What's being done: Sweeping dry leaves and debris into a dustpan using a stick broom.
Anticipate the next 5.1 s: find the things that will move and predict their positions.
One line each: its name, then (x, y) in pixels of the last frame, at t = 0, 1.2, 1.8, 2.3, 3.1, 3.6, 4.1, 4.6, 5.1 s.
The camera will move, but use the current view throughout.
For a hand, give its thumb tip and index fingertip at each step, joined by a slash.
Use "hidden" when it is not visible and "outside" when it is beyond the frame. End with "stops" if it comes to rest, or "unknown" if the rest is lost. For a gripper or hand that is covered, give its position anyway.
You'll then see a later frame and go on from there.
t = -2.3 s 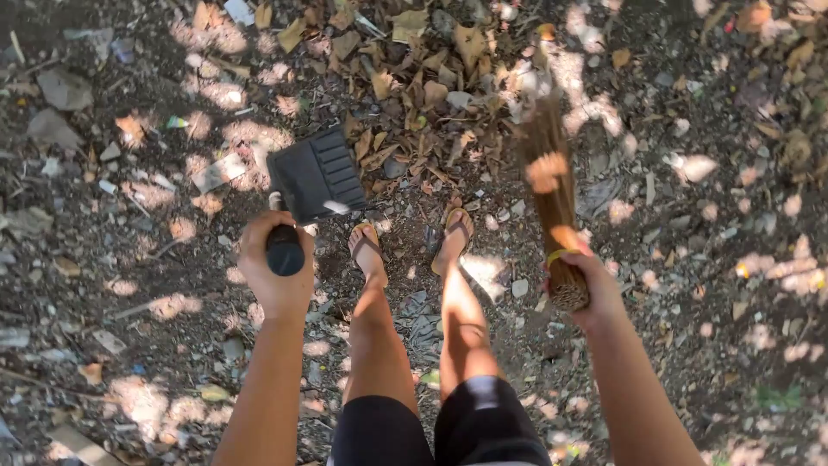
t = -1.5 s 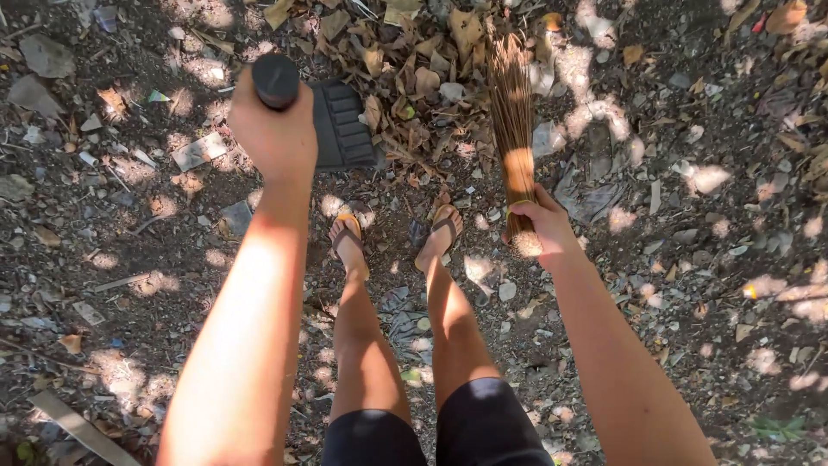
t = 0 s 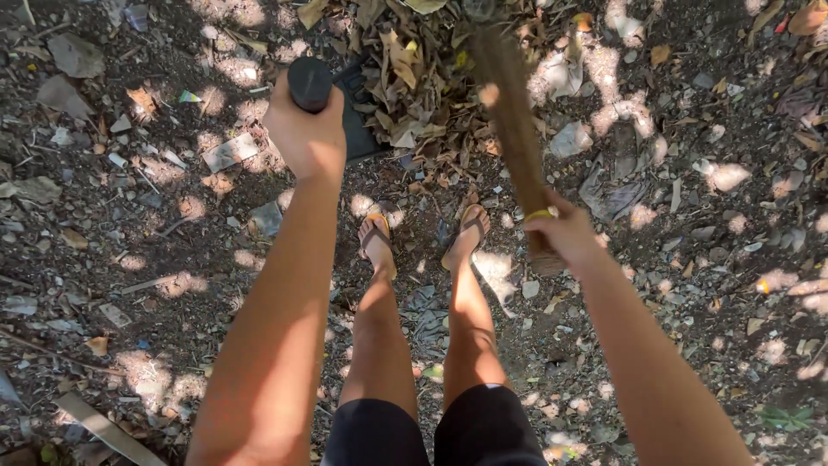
stick broom with yellow band: (515, 142) (447, 152) (437, 96) (545, 231) (336, 208) (447, 217) (798, 321) outside outside
black long-handled dustpan: (342, 110) (229, 134) (238, 114) (258, 61) (261, 60) (290, 62) (635, 170) outside outside
pile of dry brown leaves: (414, 84) (305, 101) (306, 89) (306, 89) (333, 70) (376, 33) (782, 109) outside outside
left hand: (329, 92)/(320, 80) (238, 143)/(230, 130) (262, 125)/(255, 110) (281, 56)/(278, 50) (287, 68)/(277, 58) (257, 54)/(242, 47) (556, 139)/(556, 147) outside outside
right hand: (523, 228)/(544, 185) (521, 252)/(511, 202) (480, 194)/(481, 146) (584, 341)/(593, 295) (451, 221)/(444, 225) (481, 394)/(478, 327) outside/(775, 411) outside outside

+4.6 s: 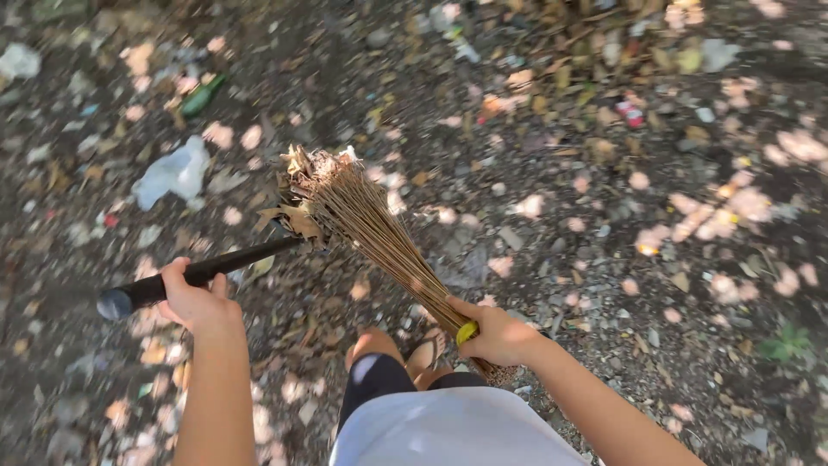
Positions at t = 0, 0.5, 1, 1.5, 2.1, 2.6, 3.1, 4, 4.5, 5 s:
stick broom with yellow band: (395, 256) (516, 118) outside outside outside outside outside outside outside outside
black long-handled dustpan: (259, 252) (384, 90) outside outside outside outside outside outside outside outside
pile of dry brown leaves: (308, 201) (444, 54) outside outside outside outside stops
left hand: (182, 258)/(167, 285) (332, 52)/(311, 74) outside outside outside outside outside outside outside outside
right hand: (463, 356)/(450, 305) (561, 208)/(555, 177) outside outside outside outside outside outside outside outside

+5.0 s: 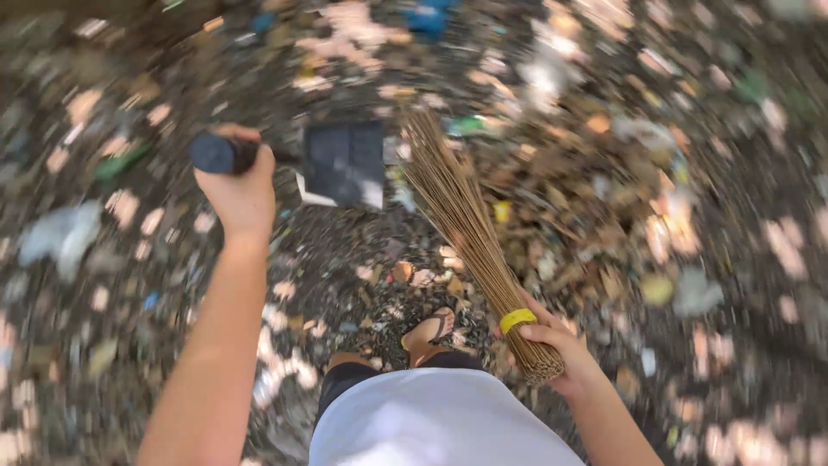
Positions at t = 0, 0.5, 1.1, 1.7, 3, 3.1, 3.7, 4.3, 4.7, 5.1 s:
stick broom with yellow band: (474, 242) (257, 363) (225, 415) (184, 454) outside outside outside outside outside outside
black long-handled dustpan: (317, 160) outside outside outside outside outside outside outside outside outside
crushed clear plastic cup: hidden hidden (180, 458) (180, 458) outside outside outside outside outside outside
left hand: (260, 150)/(254, 141) outside outside outside outside outside outside outside outside outside
right hand: (520, 328)/(513, 289) (325, 410)/(319, 368) (229, 423)/(236, 423) (207, 452)/(216, 456) outside outside outside outside outside outside

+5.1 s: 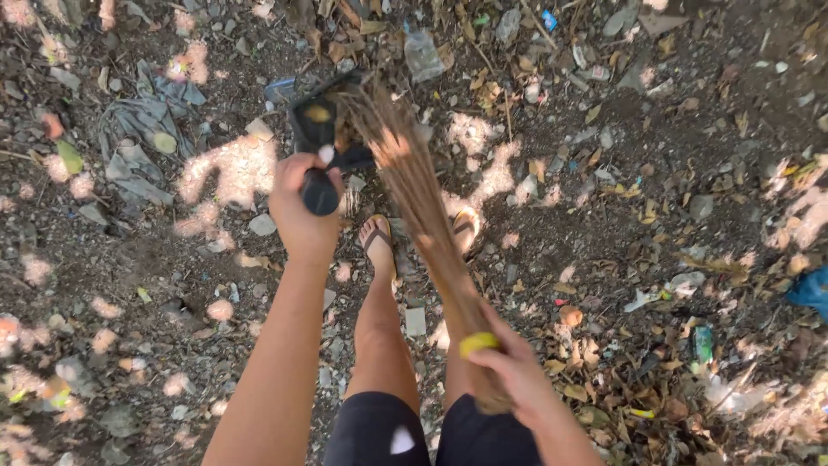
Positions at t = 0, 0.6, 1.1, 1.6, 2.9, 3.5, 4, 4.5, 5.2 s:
stick broom with yellow band: (433, 239) (430, 185) (554, 10) (536, 136) (357, 200) (294, 210) (381, 206) (376, 164) (397, 103)
black long-handled dustpan: (326, 133) (300, 121) (300, 118) (309, 131) (224, 63) (197, 64) (203, 83) (214, 79) (227, 96)
small heap of dry leaves and debris: (362, 65) (362, 65) (362, 65) (357, 66) (325, 62) (310, 72) (297, 83) (305, 79) (302, 75)
crushed clear plastic cup: (423, 56) (316, 118) (321, 131) (332, 138) hidden hidden hidden hidden hidden
pale yellow wrapper: outside outside outside (399, 64) (327, 72) (294, 67) (258, 67) outside outside
long thin pale twig: hidden hidden hidden outside (400, 26) stops
left hand: (330, 168)/(325, 165) (308, 140)/(294, 136) (316, 145)/(301, 137) (322, 154)/(298, 144) (276, 118)/(276, 97) (271, 125)/(266, 109) (243, 133)/(229, 114) (250, 107)/(238, 94) (247, 127)/(232, 120)
right hand: (459, 350)/(479, 298) (473, 295)/(474, 243) (575, 78)/(589, 40) (621, 237)/(615, 181) (368, 295)/(379, 254) (293, 282)/(306, 243) (419, 334)/(442, 265) (387, 282)/(407, 234) (439, 197)/(444, 154)

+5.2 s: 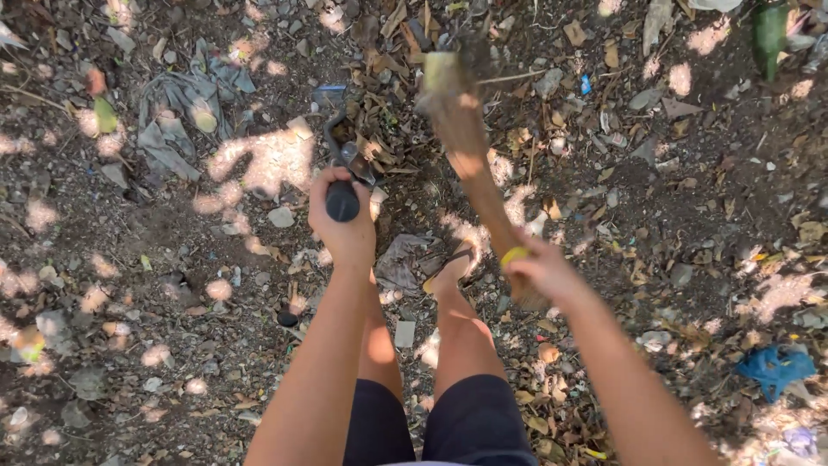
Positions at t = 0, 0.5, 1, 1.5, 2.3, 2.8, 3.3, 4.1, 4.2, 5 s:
stick broom with yellow band: (479, 181) (469, 242) (478, 84) (408, 189) (418, 210) (459, 232) (493, 251) (336, 206) (325, 205) (339, 252)
black long-handled dustpan: (347, 158) (330, 172) (263, 179) (226, 148) (229, 107) (225, 105) (245, 102) (299, 89) (297, 88) (262, 136)
small heap of dry leaves and debris: (384, 127) (370, 145) (307, 145) (248, 130) (256, 106) (262, 96) (307, 99) (336, 76) (333, 69) (317, 101)
pale yellow wrapper: (440, 71) (379, 122) (337, 113) (320, 146) (364, 149) (382, 150) stops
long thin pale twig: (507, 78) (507, 78) (507, 78) (507, 78) (507, 78) (507, 78) (507, 78) (366, 54) (373, 62) (411, 104)
left hand: (354, 185)/(348, 180) (325, 210)/(317, 200) (261, 203)/(250, 195) (223, 153)/(214, 141) (233, 111)/(232, 98) (247, 122)/(234, 114) (261, 112)/(255, 99) (321, 108)/(320, 87) (311, 114)/(312, 81) (239, 177)/(233, 154)
right hand: (504, 272)/(508, 231) (536, 365)/(530, 295) (520, 172)/(528, 114) (464, 284)/(464, 228) (479, 322)/(474, 256) (524, 347)/(528, 287) (496, 316)/(517, 276) (322, 291)/(342, 250) (306, 297)/(345, 257) (333, 393)/(364, 327)

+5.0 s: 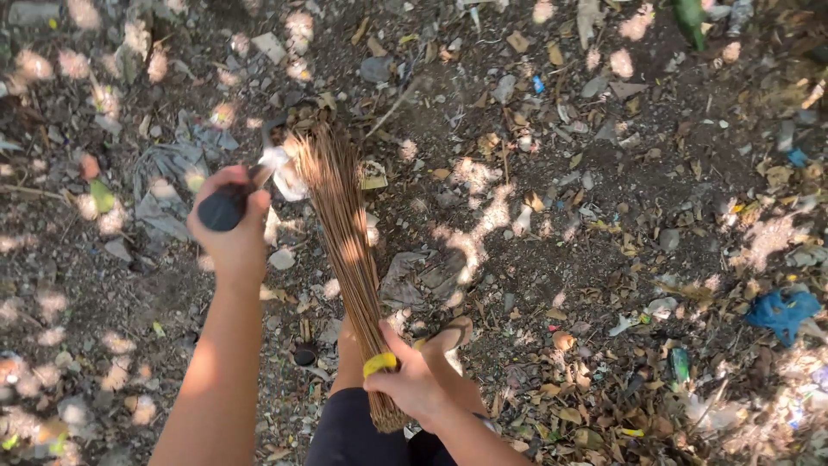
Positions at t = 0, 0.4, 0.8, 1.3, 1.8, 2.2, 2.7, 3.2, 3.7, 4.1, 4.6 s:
stick broom with yellow band: (349, 259) (455, 323) outside outside outside outside outside outside outside outside outside
black long-handled dustpan: (272, 162) (398, 248) (628, 450) outside outside outside outside outside outside outside outside
small heap of dry leaves and debris: (310, 127) (404, 171) (562, 277) (730, 371) (779, 413) (776, 453) outside outside outside stops
pale yellow wrapper: (373, 175) (450, 193) (581, 278) (734, 390) outside outside hidden hidden hidden hidden hidden
long thin pale twig: (392, 109) (483, 116) (652, 222) outside outside outside hidden hidden hidden hidden hidden
left hand: (259, 198)/(249, 183) (355, 282)/(349, 283) (589, 451)/(601, 465) outside outside outside outside outside outside outside outside
right hand: (368, 384)/(384, 324) outside/(485, 396) outside outside outside outside outside outside outside outside outside

